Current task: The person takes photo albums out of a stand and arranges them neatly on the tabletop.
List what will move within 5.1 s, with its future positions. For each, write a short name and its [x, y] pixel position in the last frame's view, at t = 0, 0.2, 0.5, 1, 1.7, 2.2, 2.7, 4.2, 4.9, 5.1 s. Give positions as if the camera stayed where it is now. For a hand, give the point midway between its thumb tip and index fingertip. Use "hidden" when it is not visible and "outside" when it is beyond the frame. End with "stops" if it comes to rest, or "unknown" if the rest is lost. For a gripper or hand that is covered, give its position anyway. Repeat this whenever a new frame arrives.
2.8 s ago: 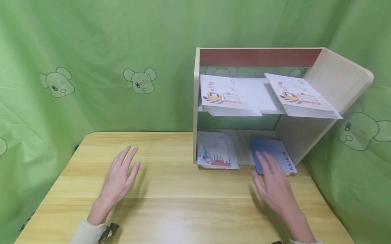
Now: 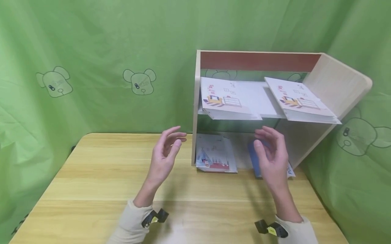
white photo album with yellow armchair illustration: [225, 98] [225, 98] [225, 98] [225, 98] [225, 98] [225, 99] [226, 97] [226, 97] [225, 104] [226, 106]
left hand: [190, 134] [193, 133] [196, 130] [200, 125] [208, 115] [210, 111] [212, 106] [212, 112] [211, 121] [211, 122]
right hand: [268, 135] [269, 133] [271, 130] [273, 126] [272, 118] [270, 114] [267, 112] [260, 116] [261, 123] [260, 125]

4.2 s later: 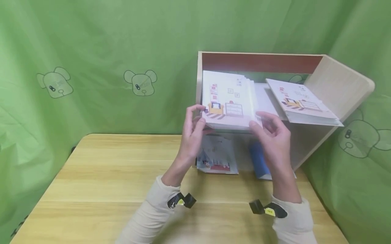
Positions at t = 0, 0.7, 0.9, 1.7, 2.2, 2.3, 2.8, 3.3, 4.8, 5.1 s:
white photo album with yellow armchair illustration: [228, 99] [227, 106] [228, 107] [229, 115] [228, 118] [228, 119] [229, 122] [226, 124] [204, 128] [197, 128]
left hand: [213, 113] [212, 122] [212, 124] [213, 132] [212, 136] [212, 137] [212, 141] [209, 144] [187, 147] [181, 147]
right hand: [262, 118] [263, 124] [261, 127] [260, 132] [257, 136] [257, 136] [258, 139] [256, 140] [234, 144] [228, 143]

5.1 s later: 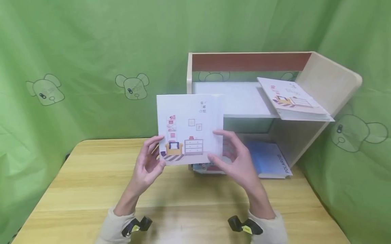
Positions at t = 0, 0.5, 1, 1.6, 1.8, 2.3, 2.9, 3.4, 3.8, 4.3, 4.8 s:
white photo album with yellow armchair illustration: [189, 129] [180, 128] [171, 127] [158, 124] [154, 123] [142, 120] [130, 123] [124, 123] [120, 123] [118, 124] [121, 127]
left hand: [174, 149] [165, 148] [155, 146] [144, 144] [140, 144] [128, 141] [117, 141] [108, 141] [107, 141] [104, 141] [109, 141]
right hand: [221, 143] [212, 143] [202, 140] [191, 138] [188, 137] [177, 134] [165, 135] [158, 135] [154, 135] stops

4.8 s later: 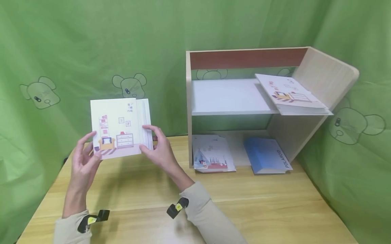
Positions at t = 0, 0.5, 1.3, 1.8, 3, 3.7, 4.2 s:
white photo album with yellow armchair illustration: [120, 128] [120, 129] [122, 130] [123, 132] [125, 140] [126, 144] [124, 147]
left hand: [108, 143] [109, 143] [112, 143] [113, 144] [116, 150] [118, 153] [117, 155]
right hand: [153, 136] [153, 136] [154, 137] [153, 139] [153, 145] [153, 149] [151, 152]

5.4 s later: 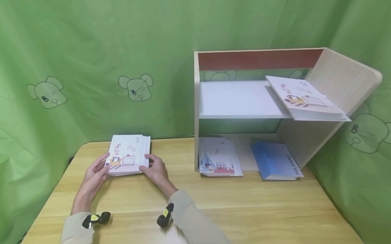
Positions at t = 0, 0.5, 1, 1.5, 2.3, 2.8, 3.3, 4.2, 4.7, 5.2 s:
left hand: [120, 159] [121, 161] [120, 161] [121, 161] [120, 162] [121, 163] [119, 162] [123, 157] [125, 156] [130, 154]

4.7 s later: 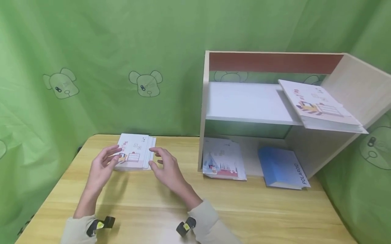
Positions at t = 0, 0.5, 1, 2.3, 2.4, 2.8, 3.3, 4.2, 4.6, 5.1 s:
left hand: [129, 151] [134, 149] [141, 150] [154, 150] [155, 150] [162, 148] [173, 149] [192, 150] [201, 150] [213, 152]
right hand: [160, 155] [162, 154] [168, 153] [193, 154] [195, 154] [207, 154] [219, 155] [242, 155] [249, 154] [259, 155]

